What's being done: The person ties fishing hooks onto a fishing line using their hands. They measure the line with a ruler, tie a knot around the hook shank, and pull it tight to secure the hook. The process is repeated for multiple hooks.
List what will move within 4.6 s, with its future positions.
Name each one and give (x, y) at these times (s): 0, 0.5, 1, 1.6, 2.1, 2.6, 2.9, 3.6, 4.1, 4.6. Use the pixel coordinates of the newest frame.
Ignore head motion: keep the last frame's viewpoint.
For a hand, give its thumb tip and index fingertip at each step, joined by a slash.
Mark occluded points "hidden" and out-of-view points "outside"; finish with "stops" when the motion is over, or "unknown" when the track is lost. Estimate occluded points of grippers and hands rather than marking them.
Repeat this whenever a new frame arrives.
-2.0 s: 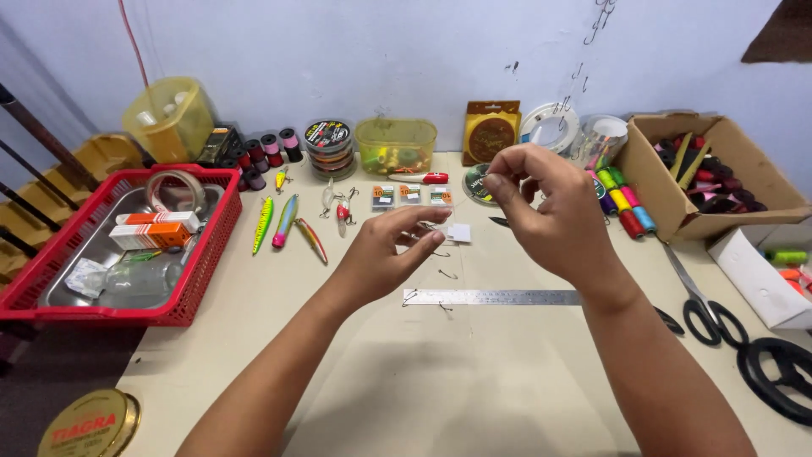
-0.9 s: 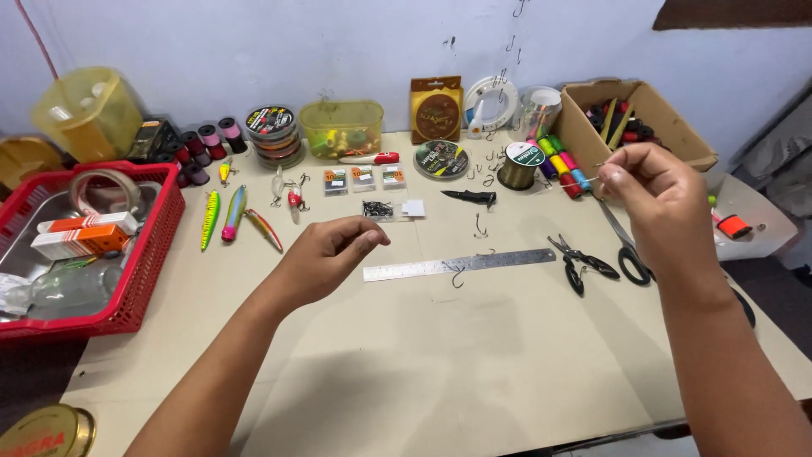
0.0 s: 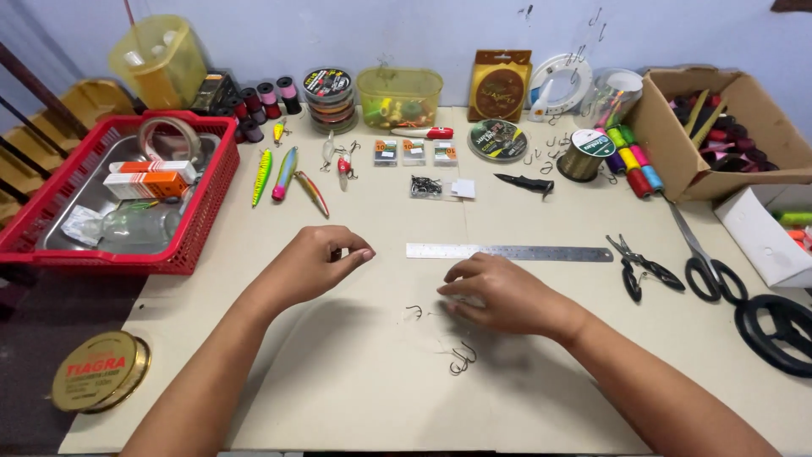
clear fishing line rig with several hooks: (447, 338) (449, 333) (460, 328) (455, 326) (469, 322) (449, 298) (414, 269) (421, 280) (425, 272) (475, 280)
left hand: (365, 252)/(371, 252) (350, 271)/(354, 252) (400, 282)/(407, 268) (409, 289)/(431, 267) (434, 298)/(438, 299) (418, 266)/(419, 264) (385, 236)/(390, 234) (404, 241)/(410, 239) (411, 230)/(418, 226) (408, 228)/(413, 231)
right hand: (446, 306)/(441, 295) (473, 295)/(470, 293) (461, 281)/(458, 278) (448, 287)/(439, 281) (466, 277)/(461, 278) (503, 290)/(498, 297) (533, 281)/(528, 288) (444, 269)/(444, 270) (434, 281)/(429, 278) (499, 250)/(494, 246)

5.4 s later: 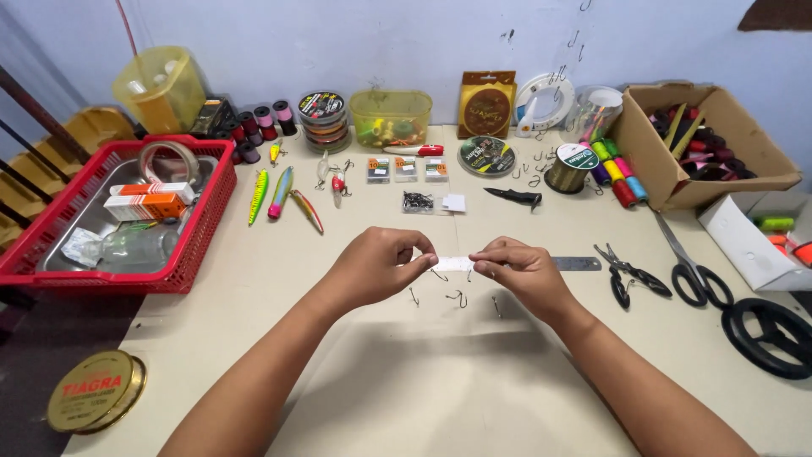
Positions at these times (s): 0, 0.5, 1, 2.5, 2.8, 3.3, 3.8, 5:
clear fishing line rig with several hooks: (455, 292) (444, 298) (422, 278) (431, 271) (443, 306) (433, 286) (440, 287) (443, 279)
left hand: (427, 259)/(430, 259) (436, 257)/(436, 260) (429, 253)/(429, 255) (406, 262)/(411, 260) (429, 283)/(433, 283) (410, 257)/(413, 258) (407, 248)/(413, 248) (416, 261)/(419, 261)
right hand: (476, 268)/(471, 256) (487, 259)/(482, 244) (395, 309)/(404, 281) (498, 259)/(488, 277) (465, 284)/(455, 302) (482, 274)/(468, 291) (490, 275)/(479, 294) (494, 268)/(474, 278)

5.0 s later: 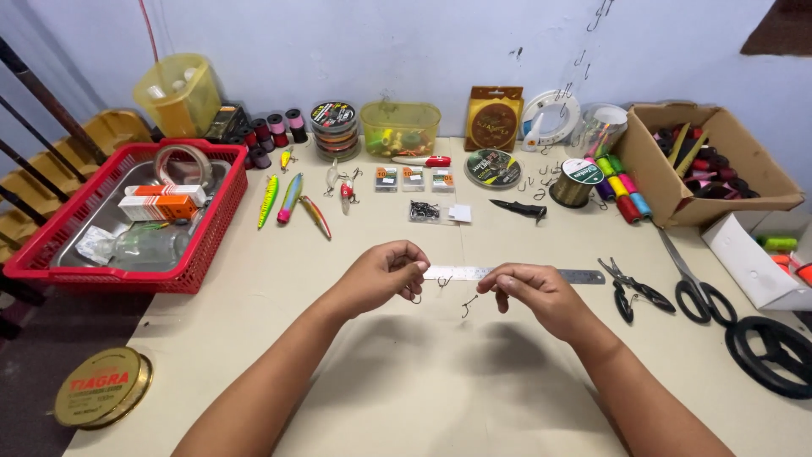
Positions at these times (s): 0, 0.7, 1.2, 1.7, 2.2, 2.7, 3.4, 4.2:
clear fishing line rig with several hooks: (450, 287) (437, 294) (424, 293) (443, 267) (459, 276) (466, 266) (471, 282) (472, 269)
left hand: (425, 268)/(427, 268) (412, 261)/(417, 262) (409, 254)/(414, 253) (370, 241)/(374, 241) (381, 260)/(385, 263) (373, 249)/(378, 252) (383, 265)/(385, 264) (369, 248)/(372, 248)
right hand: (501, 277)/(481, 287) (471, 294)/(457, 293) (472, 293)/(460, 284) (507, 272)/(498, 263) (535, 274)/(531, 264) (552, 267)/(548, 258) (561, 276)/(555, 270) (575, 262)/(571, 258)

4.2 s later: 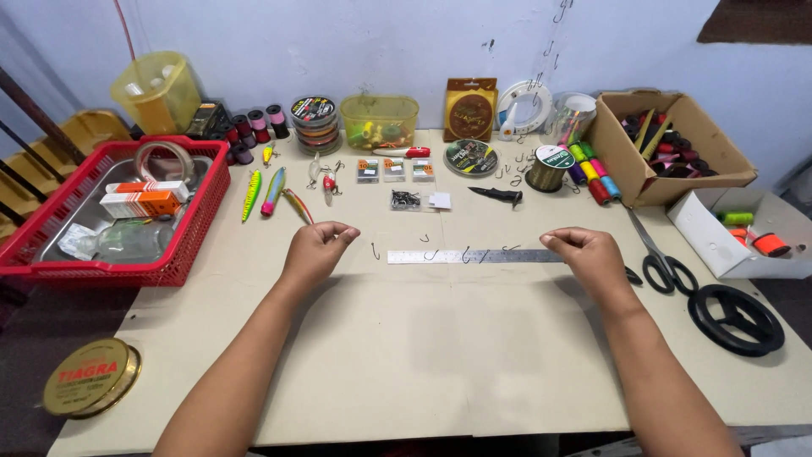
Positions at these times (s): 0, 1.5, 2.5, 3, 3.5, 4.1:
clear fishing line rig with several hooks: (450, 250) (451, 248) (461, 260) (472, 262) (447, 272) (463, 271)
left hand: (351, 234)/(354, 235) (354, 256)/(356, 259) (363, 242)/(367, 248) (379, 253)/(382, 257) (408, 253)/(408, 258) (427, 274)/(431, 276)
right hand: (547, 240)/(543, 237) (559, 224)/(555, 224) (565, 239)/(561, 238) (569, 241)/(565, 241) (448, 264)/(441, 245) (465, 291)/(458, 296)

